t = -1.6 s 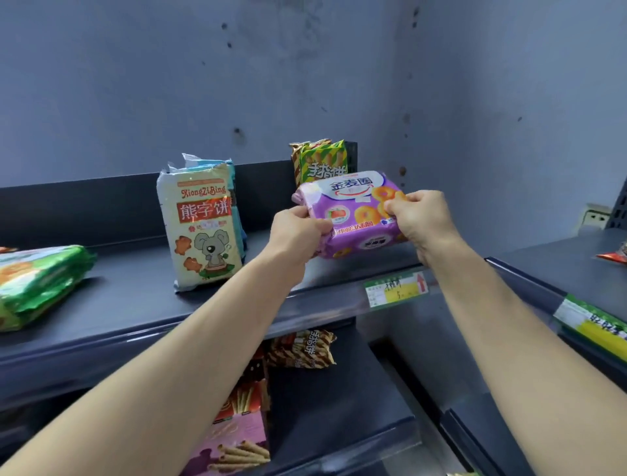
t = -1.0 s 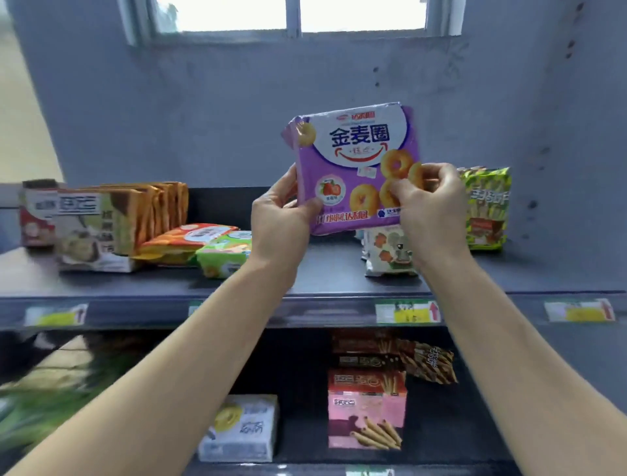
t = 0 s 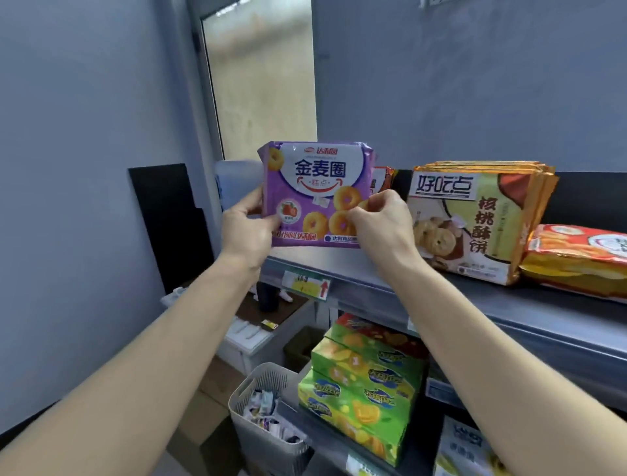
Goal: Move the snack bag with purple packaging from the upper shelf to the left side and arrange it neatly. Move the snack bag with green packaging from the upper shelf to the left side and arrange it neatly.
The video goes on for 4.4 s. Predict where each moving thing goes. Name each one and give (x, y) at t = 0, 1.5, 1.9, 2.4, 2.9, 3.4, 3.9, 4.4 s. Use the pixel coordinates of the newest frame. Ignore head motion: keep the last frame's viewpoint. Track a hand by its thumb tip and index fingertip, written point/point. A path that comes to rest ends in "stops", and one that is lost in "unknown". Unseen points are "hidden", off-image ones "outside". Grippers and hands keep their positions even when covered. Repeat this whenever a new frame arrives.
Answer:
purple snack bag: (316, 194) (366, 206) (359, 205) stops
left hand: (284, 207)/(276, 178) (321, 201)/(325, 197) (308, 191)/(311, 181) (408, 200)/(421, 177) (621, 248)/outside outside outside outside
right hand: (352, 205)/(361, 198) (357, 221)/(370, 200) (349, 200)/(360, 182) (444, 230)/(450, 211) outside outside outside outside

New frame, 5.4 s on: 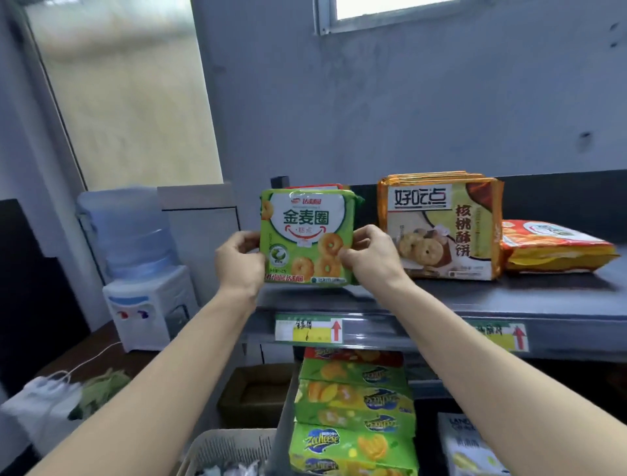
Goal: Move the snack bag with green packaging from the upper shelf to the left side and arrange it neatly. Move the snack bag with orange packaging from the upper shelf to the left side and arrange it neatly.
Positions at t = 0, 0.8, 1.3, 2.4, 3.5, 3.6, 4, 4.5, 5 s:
green snack bag: (308, 238) (308, 235) (315, 224) stops
orange snack bag: (555, 246) (555, 246) (555, 246) (574, 247) (314, 225) (306, 240) (305, 244) (298, 254) (298, 254)
left hand: (265, 255)/(266, 236) (269, 246)/(259, 228) (478, 209)/(489, 199) (559, 229)/(549, 228) (279, 247)/(274, 222) (268, 260)/(263, 238) (278, 253)/(264, 242) (371, 285)/(377, 272) outside
right hand: (338, 249)/(344, 240) (342, 239)/(352, 228) (525, 205)/(520, 199) (624, 244)/(626, 241) (362, 242)/(358, 223) (345, 255)/(344, 240) (340, 257)/(340, 241) (419, 295)/(407, 281) outside

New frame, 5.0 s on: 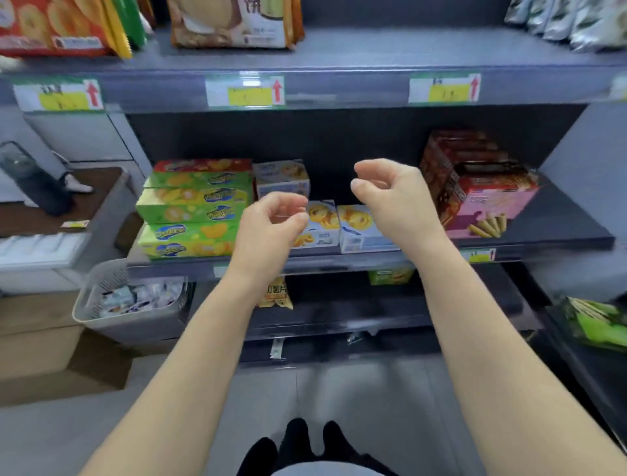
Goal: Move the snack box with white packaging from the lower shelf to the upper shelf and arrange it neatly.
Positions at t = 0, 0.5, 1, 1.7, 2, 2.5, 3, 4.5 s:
white Landy Castle cookie box: (362, 228) (362, 228) (362, 228) (370, 225) (378, 226) (369, 220) (383, 211) outside
left hand: (304, 214)/(311, 201) (351, 248)/(358, 238) (356, 221)/(356, 214) (359, 225)/(349, 212) (370, 223)/(348, 206) (354, 222)/(342, 207) (364, 206)/(357, 191) outside
right hand: (355, 178)/(353, 160) (415, 222)/(412, 206) (420, 217)/(419, 210) (405, 229)/(397, 220) (414, 220)/(407, 209) (404, 226)/(396, 215) (423, 206)/(411, 205) outside

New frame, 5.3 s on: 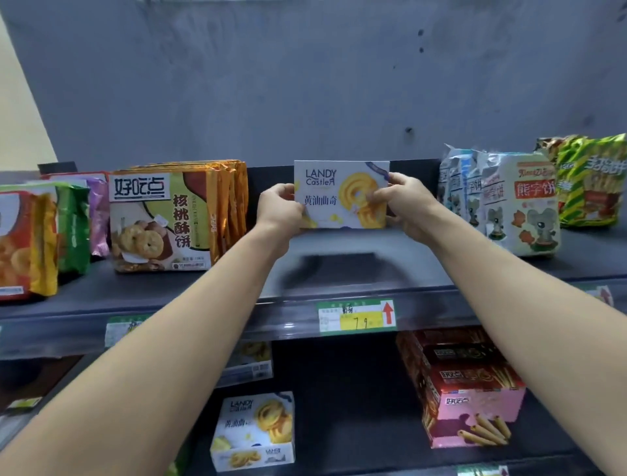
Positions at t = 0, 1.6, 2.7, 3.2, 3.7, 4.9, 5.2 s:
white Landy Castle cookie box: (341, 194) (326, 206) stops
white Landy Castle cookie box: (254, 430) (254, 430) (253, 431) (257, 427) (257, 448) (368, 229) (336, 207)
left hand: (303, 206)/(305, 189) (286, 235)/(300, 216) unknown
right hand: (366, 199)/(364, 182) (346, 219)/(338, 205) (279, 422)/(291, 416) (270, 425)/(276, 425) (287, 461)/(285, 456) (421, 242)/(426, 222) (374, 216)/(377, 201)

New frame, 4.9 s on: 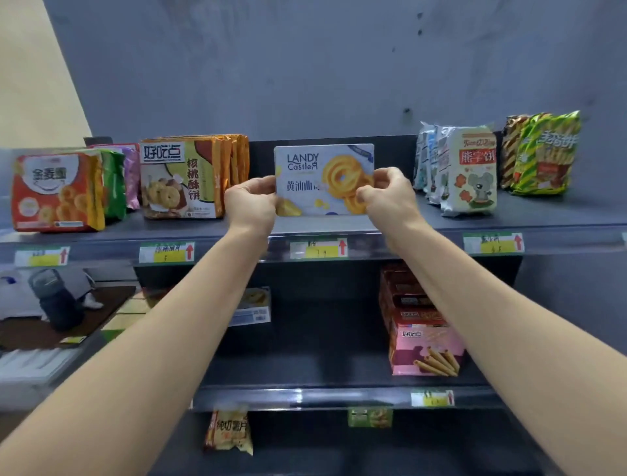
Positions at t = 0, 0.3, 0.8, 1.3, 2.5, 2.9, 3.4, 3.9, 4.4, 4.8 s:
white Landy Castle cookie box: (324, 181) (313, 170) (312, 179) (314, 167) stops
white Landy Castle cookie box: (252, 305) (252, 305) (252, 305) (252, 305) (244, 304) (255, 308) (260, 335) (275, 331) (318, 183) (314, 181)
left hand: (287, 191)/(287, 178) (282, 181)/(284, 170) (280, 194)/(287, 182) (273, 203)/(280, 195) (233, 318)/(237, 313) (235, 314)/(239, 313) unknown
right hand: (361, 189)/(365, 174) (342, 177)/(347, 166) (336, 190)/(331, 183) (303, 214)/(293, 211) (255, 307)/(263, 307) (261, 303)/(265, 310) (277, 334)/(282, 342) (322, 352)/(324, 348) (370, 197)/(376, 199) (349, 186)/(345, 193)

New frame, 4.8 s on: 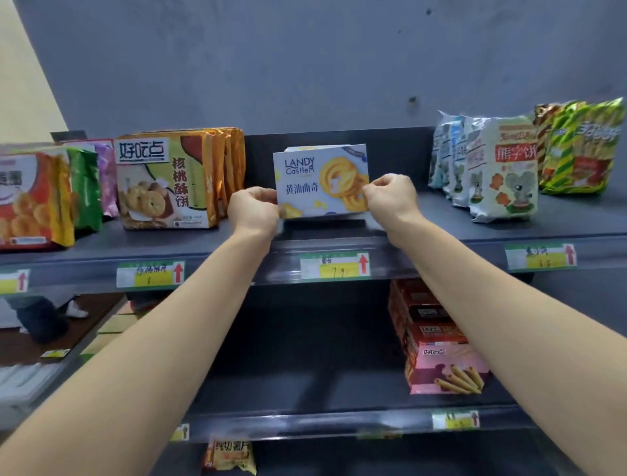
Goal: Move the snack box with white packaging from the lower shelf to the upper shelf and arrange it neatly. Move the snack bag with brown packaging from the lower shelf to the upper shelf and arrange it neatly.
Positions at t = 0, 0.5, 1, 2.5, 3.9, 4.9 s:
brown striped snack bag: (509, 324) (509, 324) (509, 324) (509, 324) (528, 311) outside
left hand: (284, 209)/(282, 195) (282, 209)/(286, 201) (304, 189)/(303, 176) (563, 382)/(571, 376) (529, 310)/(519, 301) outside
right hand: (367, 190)/(362, 197) (360, 205)/(355, 211) (375, 198)/(365, 187) (617, 378)/(602, 368) (539, 313)/(531, 307) outside

